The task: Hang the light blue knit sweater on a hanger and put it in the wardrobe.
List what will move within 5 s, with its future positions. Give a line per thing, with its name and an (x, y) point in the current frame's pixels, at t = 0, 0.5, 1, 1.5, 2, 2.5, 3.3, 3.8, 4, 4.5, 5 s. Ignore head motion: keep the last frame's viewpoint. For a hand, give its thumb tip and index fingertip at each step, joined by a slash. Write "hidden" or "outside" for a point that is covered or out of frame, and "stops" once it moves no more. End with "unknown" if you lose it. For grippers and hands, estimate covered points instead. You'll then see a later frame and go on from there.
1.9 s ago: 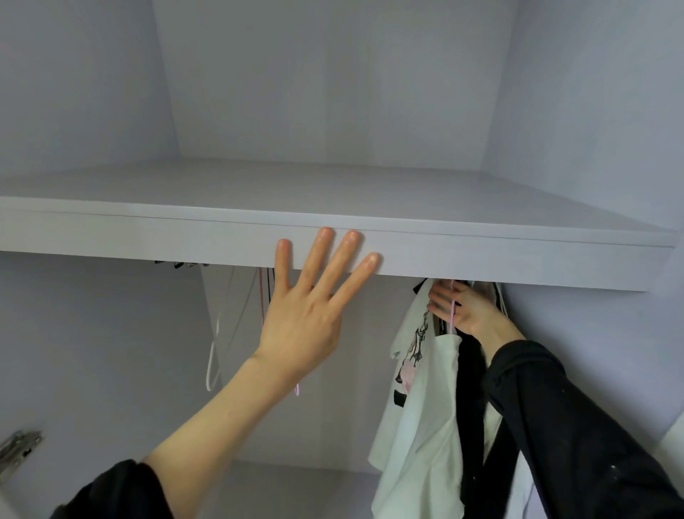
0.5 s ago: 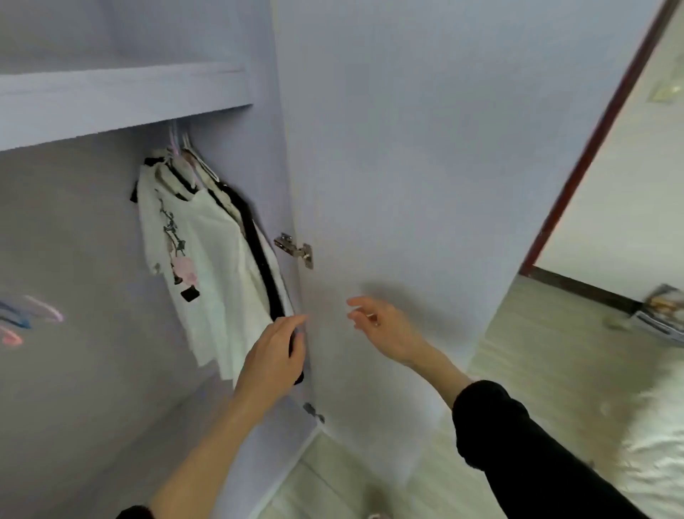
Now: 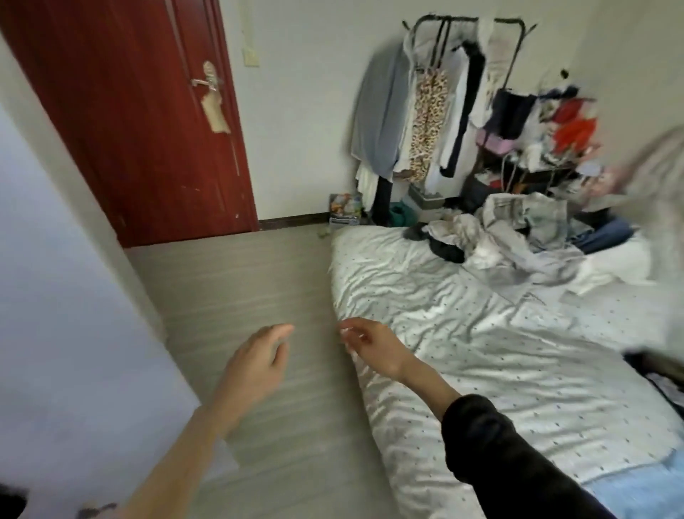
light blue knit sweater: (641, 490) (641, 490) (641, 490) (662, 504) outside outside (681, 496) (639, 510) (639, 510) (646, 511) outside
left hand: (287, 342)/(291, 337) (567, 372)/(571, 359) (606, 407)/(609, 386) (594, 417)/(596, 397) (660, 406)/(669, 395) (674, 416)/outside (640, 454)/(647, 462) (662, 454)/(670, 444) outside outside outside/(680, 499)
right hand: (347, 335)/(338, 328) (659, 404)/(637, 389) outside outside outside outside outside/(653, 497) outside outside outside outside

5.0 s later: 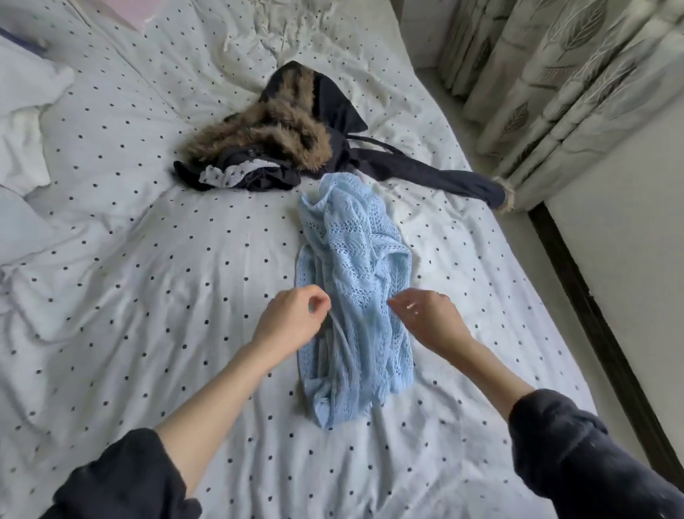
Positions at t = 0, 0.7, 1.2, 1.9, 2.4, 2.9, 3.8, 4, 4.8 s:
light blue knit sweater: (355, 300) (356, 304) (357, 317) (371, 311) outside hidden hidden hidden hidden
left hand: (327, 301)/(329, 302) (317, 243)/(327, 217) (328, 299)/(333, 302) (430, 231)/(444, 208) unknown
right hand: (388, 301)/(392, 303) (389, 225)/(384, 239) (344, 228)/(369, 255) (482, 243)/(456, 225) unknown

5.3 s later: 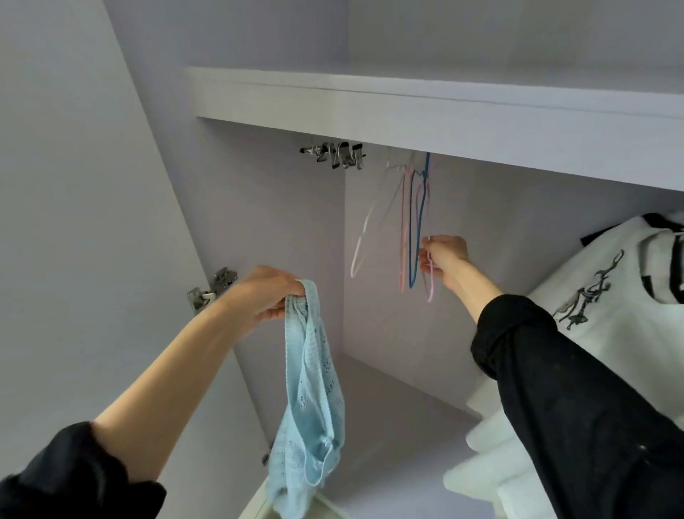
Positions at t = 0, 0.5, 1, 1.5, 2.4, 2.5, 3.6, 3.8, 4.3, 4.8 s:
light blue knit sweater: (308, 401) (313, 404) (321, 444) (305, 493) (306, 445) (305, 444) (338, 437) (333, 428) (310, 454) (247, 419)
pink hanger: (429, 241) (472, 250) (503, 379) (505, 388) (474, 320) (494, 318) (396, 375) (377, 372) (361, 353) (307, 351)
left hand: (304, 293)/(311, 293) (303, 293)/(312, 298) (319, 333)/(321, 339) (329, 348)/(326, 352) (312, 305)/(305, 311) (303, 308)/(294, 313) (272, 286)/(267, 291) (288, 299)/(276, 308) (311, 334)/(312, 335) (238, 318)/(257, 308)
right hand: (427, 243)/(419, 242) (462, 251)/(463, 272) (495, 332)/(489, 353) (542, 368)/(506, 390) (494, 333)/(497, 388) (502, 328)/(505, 386) (405, 354)/(412, 395) (379, 344)/(395, 384) (355, 331)/(357, 363) (340, 415)/(333, 414)

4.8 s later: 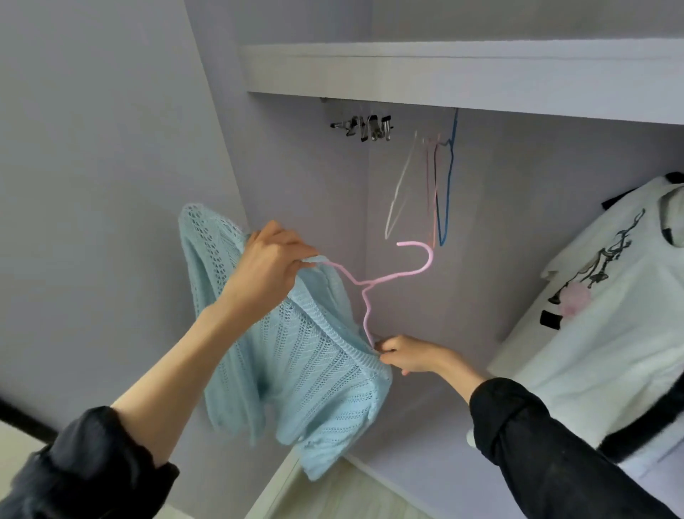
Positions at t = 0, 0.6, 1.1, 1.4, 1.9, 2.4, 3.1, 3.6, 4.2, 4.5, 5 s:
light blue knit sweater: (305, 353) (314, 374) (328, 371) (335, 371) (349, 381) (353, 376) (374, 368) (409, 401) (547, 456) (568, 385) (550, 327)
pink hanger: (358, 291) (347, 292) (360, 253) (357, 278) (383, 279) (371, 247) (380, 227) (454, 289) (561, 300) (616, 243) (651, 193)
left hand: (300, 261)/(313, 255) (266, 270)/(289, 259) (292, 257)/(300, 248) (291, 276)/(302, 266) (320, 274)/(329, 265) (312, 249)/(316, 256) (288, 243)/(285, 263) (357, 283)/(345, 299) (431, 255)/(449, 223) (490, 182)/(563, 110) (483, 162)/(568, 89)
right hand: (380, 357)/(372, 358) (430, 346)/(421, 323) (475, 320)/(470, 321) (485, 304)/(483, 313) (432, 262)/(440, 267) (435, 273)/(432, 264) (474, 269)/(486, 265) (470, 302)/(470, 309) (565, 335)/(544, 316) (594, 266)/(578, 238) (640, 188)/(644, 164)

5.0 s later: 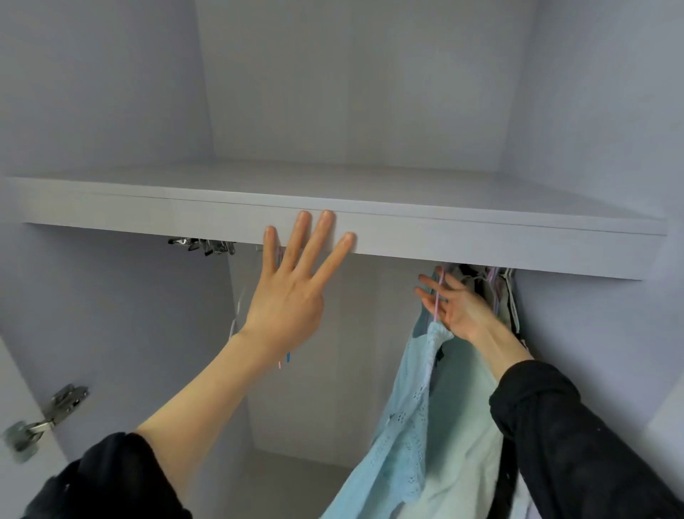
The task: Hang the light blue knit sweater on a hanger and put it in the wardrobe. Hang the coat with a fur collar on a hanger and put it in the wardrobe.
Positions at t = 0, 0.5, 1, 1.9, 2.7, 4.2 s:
light blue knit sweater: (398, 433) (422, 395) (427, 405) (430, 441) hidden hidden
pink hanger: (438, 294) (447, 292) (464, 300) (474, 277) hidden hidden
left hand: (299, 285)/(343, 228) (302, 283)/(345, 228) (302, 283)/(345, 228) (303, 341)/(319, 288) unknown
right hand: (433, 289)/(431, 269) (443, 280)/(443, 266) (456, 298)/(459, 290) (440, 326)/(443, 308) unknown

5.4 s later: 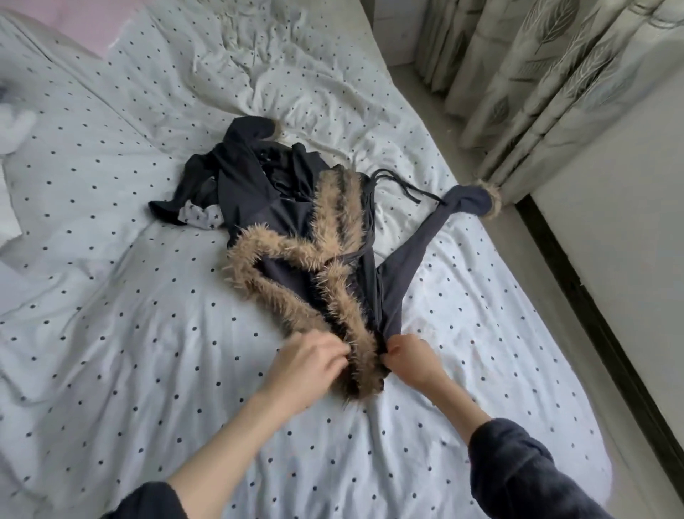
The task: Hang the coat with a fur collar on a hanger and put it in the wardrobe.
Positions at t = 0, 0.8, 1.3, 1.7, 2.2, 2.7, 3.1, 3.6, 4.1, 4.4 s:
dark coat with fur collar: (315, 257) (360, 293) (451, 344) (558, 377) outside outside hidden hidden hidden hidden
left hand: (343, 355)/(351, 344) (355, 415)/(370, 401) (468, 366)/(472, 361) (513, 353)/(562, 352) (640, 466)/(661, 442) unknown
right hand: (388, 357)/(392, 366) (517, 342)/(517, 327) (492, 409)/(492, 432) (440, 457)/(442, 452) outside unknown

